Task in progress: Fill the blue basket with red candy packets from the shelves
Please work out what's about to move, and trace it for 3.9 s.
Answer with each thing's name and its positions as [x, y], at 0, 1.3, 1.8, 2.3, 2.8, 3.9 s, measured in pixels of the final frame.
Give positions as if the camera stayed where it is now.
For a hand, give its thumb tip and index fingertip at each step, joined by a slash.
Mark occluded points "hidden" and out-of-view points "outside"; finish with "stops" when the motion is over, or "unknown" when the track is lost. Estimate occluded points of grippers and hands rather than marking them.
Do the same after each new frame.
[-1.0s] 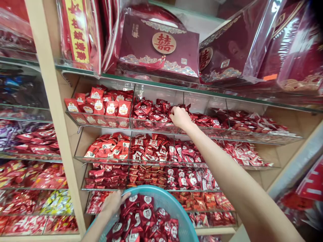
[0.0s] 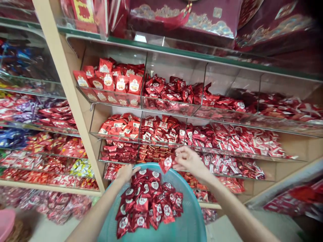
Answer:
blue plastic basket: [152, 208] [152, 204] [153, 189] [152, 186] [152, 188] [149, 211]
red candy packet: hidden hidden hidden [165, 97] [173, 87] [138, 205]
right hand: [175, 159]/[177, 153] [127, 219]/[128, 216] [170, 96]/[166, 91] [172, 100]/[162, 96] [170, 94]/[167, 82] [140, 232]/[138, 215]

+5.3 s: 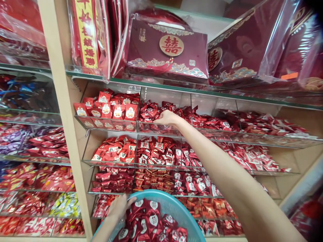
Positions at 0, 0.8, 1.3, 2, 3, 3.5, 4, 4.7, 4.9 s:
blue plastic basket: hidden [154, 235] outside outside outside [150, 221] [150, 219] outside outside
red candy packet: hidden [164, 119] [154, 193] [154, 239] hidden hidden hidden hidden hidden
red candy packet: hidden hidden hidden hidden hidden [157, 117] [155, 117] [166, 131] [161, 188]
right hand: [154, 123]/[160, 123] [164, 117]/[167, 118] [158, 191]/[155, 190] outside outside/[152, 236] [165, 136]/[165, 137] [155, 116]/[159, 114] [174, 136]/[173, 134] [168, 188]/[167, 188]

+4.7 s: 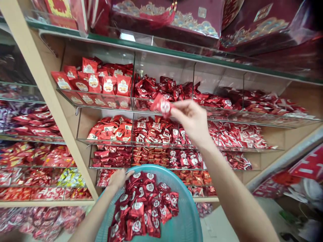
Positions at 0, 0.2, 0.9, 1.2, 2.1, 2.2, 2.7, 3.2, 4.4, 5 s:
blue plastic basket: [148, 208] [147, 210] [145, 206] [145, 195] [147, 188] [147, 189] [148, 193] hidden [148, 195] [148, 196]
red candy packet: [162, 106] [156, 163] [162, 186] hidden hidden hidden hidden hidden hidden hidden
red candy packet: hidden hidden hidden hidden [176, 94] [176, 94] [179, 94] [179, 121] hidden hidden
right hand: [171, 112]/[170, 109] [163, 163]/[162, 163] [164, 188]/[163, 188] [160, 183]/[160, 184] [175, 99]/[179, 97] [175, 100]/[179, 97] [178, 94]/[183, 89] [187, 118]/[187, 111] [172, 127]/[168, 126] [176, 99]/[171, 96]

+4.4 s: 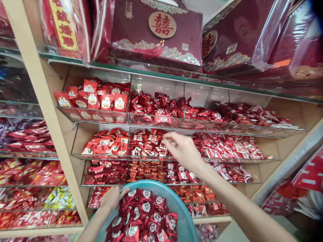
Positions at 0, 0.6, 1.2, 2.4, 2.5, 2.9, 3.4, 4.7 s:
blue plastic basket: [144, 216] [145, 218] outside [145, 221] [145, 218] [145, 210] [145, 209] outside
red candy packet: hidden [167, 110] [161, 166] hidden hidden hidden hidden hidden
red candy packet: hidden hidden hidden hidden hidden hidden [166, 110] [148, 208]
right hand: [166, 141]/[162, 140] [170, 113]/[166, 111] [171, 161]/[167, 156] [169, 175]/[164, 175] [168, 158]/[163, 158] [164, 109]/[163, 109] [164, 110]/[166, 112] [147, 215]/[147, 208]

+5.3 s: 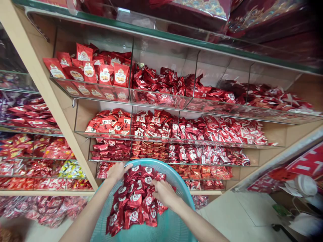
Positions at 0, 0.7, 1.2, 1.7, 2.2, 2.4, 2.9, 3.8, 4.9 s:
blue plastic basket: [144, 205] [146, 186] [146, 184] [146, 193] [145, 203] [145, 204] [143, 208] hidden [147, 184]
red candy packet: hidden hidden hidden hidden [181, 71] [166, 154] [168, 179] hidden hidden
right hand: [156, 194]/[151, 186] [157, 142]/[155, 141] [155, 96]/[166, 86] [159, 95]/[165, 89] [179, 82]/[180, 74] [166, 159]/[164, 146] [169, 183]/[167, 172] [166, 144]/[162, 137] [147, 82]/[149, 85]

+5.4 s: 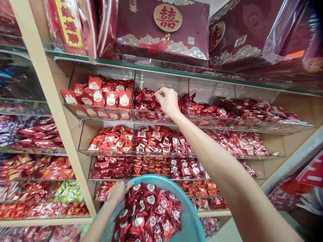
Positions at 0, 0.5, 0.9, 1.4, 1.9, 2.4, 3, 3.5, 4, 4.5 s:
blue plastic basket: [150, 213] [150, 226] [149, 231] [149, 229] [150, 211] [150, 205] [150, 210] [150, 225] [148, 238] [146, 240]
red candy packet: [157, 96] [166, 170] [165, 188] hidden hidden hidden hidden hidden hidden hidden
red candy packet: hidden hidden hidden hidden hidden hidden [150, 104] [151, 164] [146, 218] [136, 238]
right hand: [157, 93]/[155, 96] [167, 166]/[166, 171] [168, 184]/[168, 188] [168, 191]/[168, 193] [159, 135]/[158, 134] [134, 107]/[144, 104] [151, 104]/[152, 105] [154, 166]/[152, 160] [148, 221]/[143, 215] [136, 239]/[133, 238]

